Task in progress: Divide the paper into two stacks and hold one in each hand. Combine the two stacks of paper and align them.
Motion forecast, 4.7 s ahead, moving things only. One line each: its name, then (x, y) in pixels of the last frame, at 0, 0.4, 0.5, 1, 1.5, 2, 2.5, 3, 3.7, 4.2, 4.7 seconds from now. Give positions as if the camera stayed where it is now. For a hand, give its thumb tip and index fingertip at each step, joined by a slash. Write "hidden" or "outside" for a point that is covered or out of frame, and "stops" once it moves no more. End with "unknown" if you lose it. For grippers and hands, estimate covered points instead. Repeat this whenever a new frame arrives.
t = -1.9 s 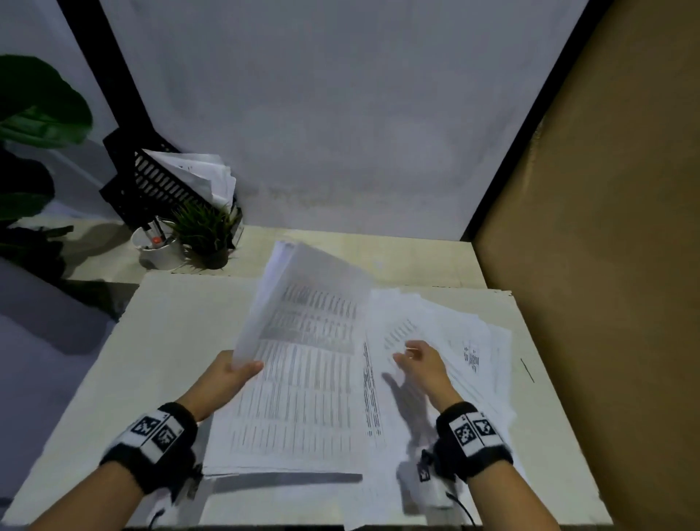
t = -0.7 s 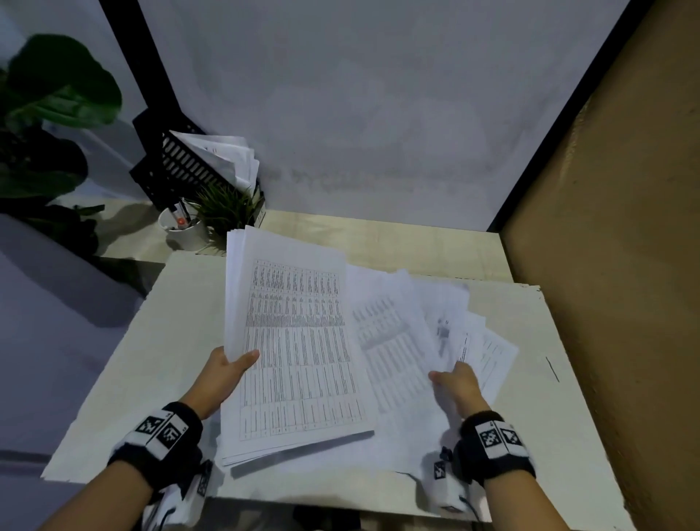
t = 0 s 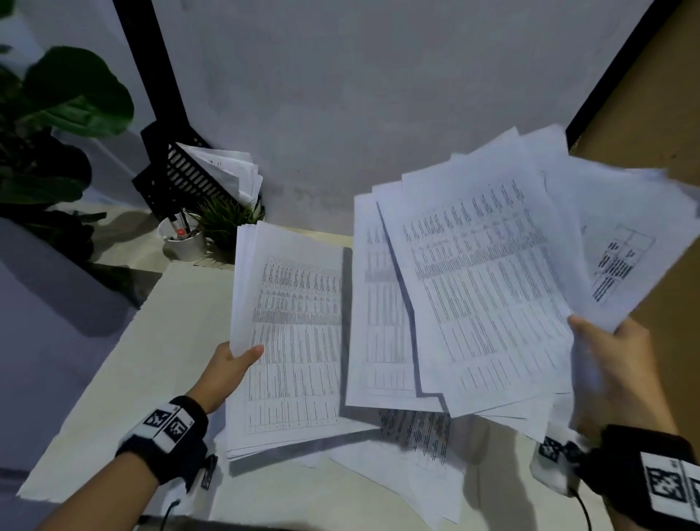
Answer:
thick stack of printed paper: (297, 339) (311, 321) (316, 316) (334, 291) (357, 262) (360, 302) (362, 321) (356, 344) (352, 353) (350, 336) (347, 339)
fanned bunch of printed sheets: (487, 279) (362, 320) (348, 309) (353, 292) hidden hidden hidden hidden hidden hidden hidden
right hand: (570, 313)/(571, 306) (424, 355)/(427, 335) (400, 354)/(408, 325) (401, 345)/(402, 316) (404, 326)/(416, 300) (403, 324)/(414, 302) (395, 320)/(404, 295) (411, 315)/(407, 304) (412, 308)/(414, 297) (392, 330)/(403, 312) (397, 335)/(407, 304)

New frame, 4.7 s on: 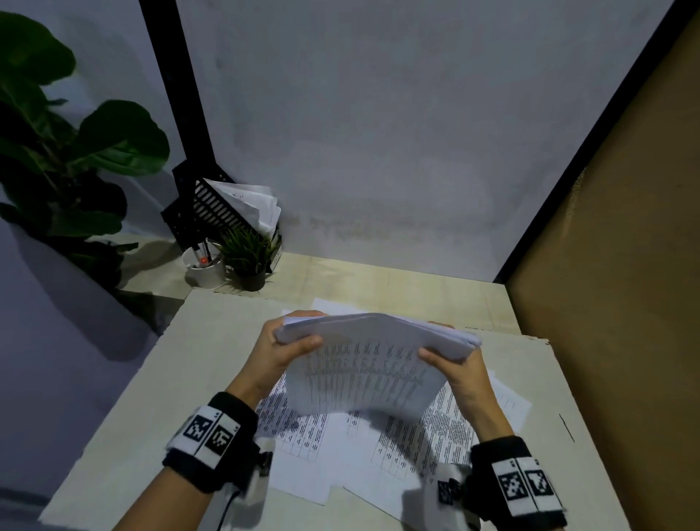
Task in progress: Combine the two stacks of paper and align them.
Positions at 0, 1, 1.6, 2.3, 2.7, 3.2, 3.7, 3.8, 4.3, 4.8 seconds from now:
thick stack of printed paper: (366, 363) (367, 349) (361, 357) (364, 359) (361, 361) (356, 365) (376, 336) (374, 342) (281, 351) (272, 367)
bunch of dark-printed sheets: (421, 438) (421, 438) (421, 438) (421, 438) (421, 438) (421, 438) (421, 438) (421, 438) (421, 438) (418, 413)
left hand: (324, 347)/(331, 323) (312, 339)/(323, 308) (308, 306)/(333, 301) (302, 311)/(326, 294) (328, 345)/(330, 317) (322, 360)/(319, 336) (335, 349)/(330, 353) (324, 348)/(310, 359) (245, 370)/(252, 366) (236, 387)/(241, 382)
right hand: (414, 359)/(423, 329) (409, 346)/(420, 323) (426, 315)/(412, 325) (430, 311)/(415, 314) (399, 349)/(403, 325) (387, 364)/(395, 352) (414, 335)/(418, 328) (421, 341)/(423, 332) (438, 446)/(492, 446) (436, 435)/(436, 424)

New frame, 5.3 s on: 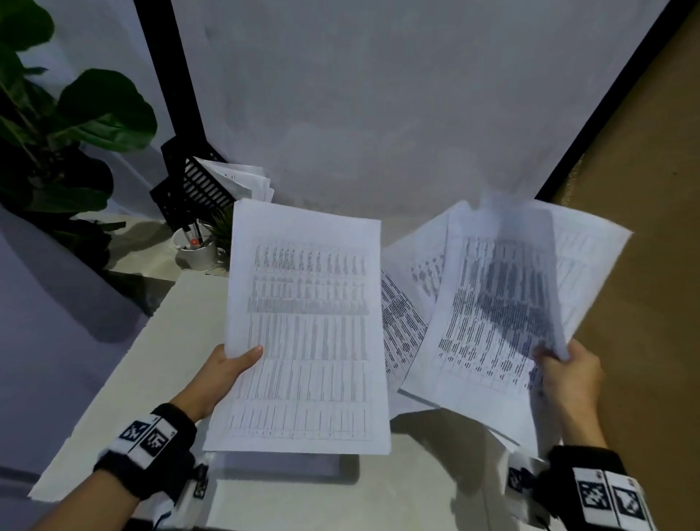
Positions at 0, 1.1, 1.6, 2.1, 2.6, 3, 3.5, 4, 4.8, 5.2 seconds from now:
thick stack of printed paper: (306, 331) (341, 356) (369, 337) (360, 348) (353, 357) (357, 329) (353, 345) (355, 357) (351, 358) (351, 343)
bunch of dark-printed sheets: (498, 312) (463, 357) hidden hidden hidden hidden hidden hidden hidden hidden
left hand: (266, 344)/(269, 342) (299, 349)/(309, 335) (324, 353)/(326, 330) unknown
right hand: (539, 352)/(537, 348) (439, 367)/(441, 360) (433, 344)/(418, 331) unknown

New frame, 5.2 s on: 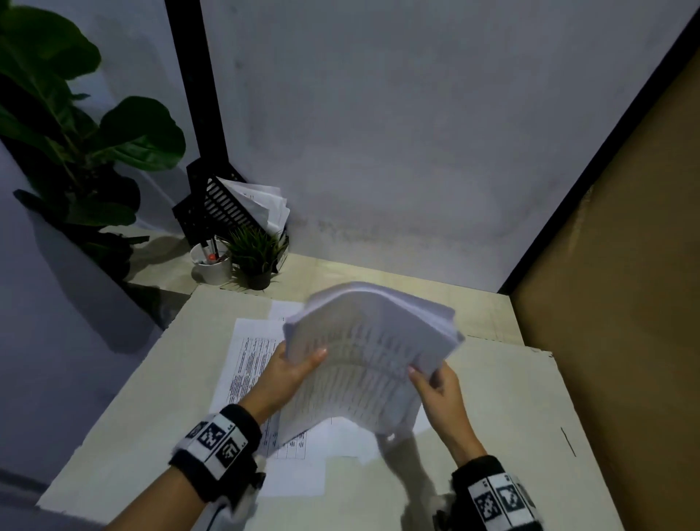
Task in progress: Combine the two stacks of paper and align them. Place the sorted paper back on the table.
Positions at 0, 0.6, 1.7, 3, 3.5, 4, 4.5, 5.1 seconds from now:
thick stack of printed paper: (364, 361) (348, 381) (347, 390) (347, 384) (342, 361) (340, 372) (342, 387) (399, 404)
left hand: (334, 346)/(330, 336) (312, 395)/(310, 373) (289, 323)/(312, 311) (302, 383)/(304, 348) (308, 353)/(301, 334) (298, 344)/(295, 337) (299, 362)/(303, 345) (254, 351)/(255, 334)
right hand: (406, 364)/(406, 355) (372, 408)/(376, 387) (425, 331)/(406, 335) (386, 400)/(393, 375) (380, 389)/(387, 400) (376, 407)/(376, 395) (380, 393)/(382, 380) (439, 378)/(442, 372)

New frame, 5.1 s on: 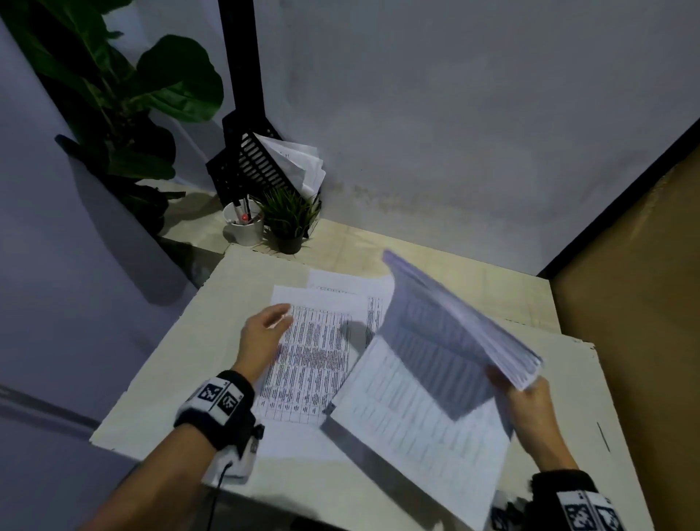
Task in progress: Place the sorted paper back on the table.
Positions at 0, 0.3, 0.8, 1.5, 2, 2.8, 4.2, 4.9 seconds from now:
thick stack of printed paper: (437, 385) (525, 359) (490, 375) (493, 382) (493, 389) (522, 400) hidden (617, 447)
few sheets with printed tables: (310, 361) (310, 361) (362, 361) (396, 366) (407, 370) (393, 370) (461, 380) (475, 385)
left hand: (292, 319)/(294, 302) (273, 362)/(242, 343) (318, 351)/(301, 335) (366, 353)/(349, 345) (378, 349)/(376, 353) (361, 353)/(353, 358) (425, 361)/(412, 355) (436, 370)/(429, 373)
right hand: (483, 364)/(487, 359) (546, 368)/(550, 366) (538, 386)/(530, 381) (528, 386)/(521, 384) (528, 397)/(521, 391) (571, 412)/(563, 408) unknown

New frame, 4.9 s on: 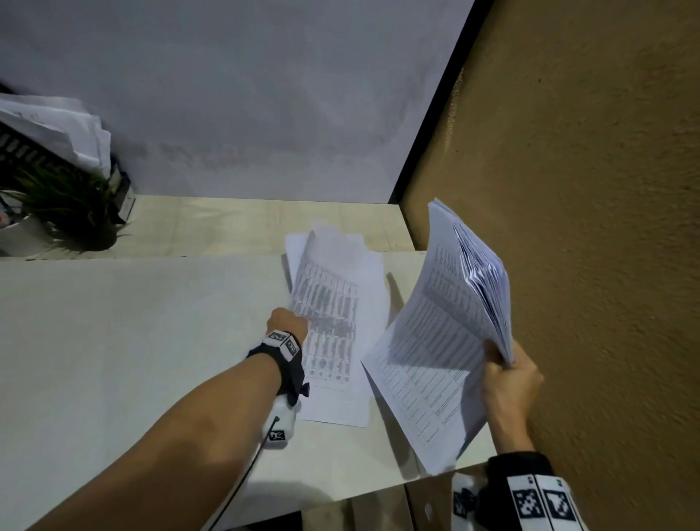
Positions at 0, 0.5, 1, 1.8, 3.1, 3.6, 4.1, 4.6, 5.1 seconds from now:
thick stack of printed paper: (446, 337) (456, 334) (434, 310) (391, 229) (233, 347) (222, 345) (270, 295) (252, 285) (235, 327)
few sheets with printed tables: (330, 328) (299, 318) (244, 321) (261, 316) hidden hidden hidden hidden hidden
left hand: (301, 325)/(295, 330) (273, 317)/(267, 316) (209, 306)/(212, 294) (206, 291)/(209, 277) (154, 345)/(174, 287) (172, 331)/(170, 293) (163, 348)/(157, 356) (124, 319)/(120, 298) (137, 344)/(135, 330)
right hand: (490, 342)/(488, 332) (492, 341)/(494, 343) (472, 314)/(474, 311) (367, 273)/(361, 282) (290, 297)/(294, 286) (230, 288)/(243, 205) (299, 235)/(303, 251) (331, 307)/(333, 300) (310, 313)/(318, 305)

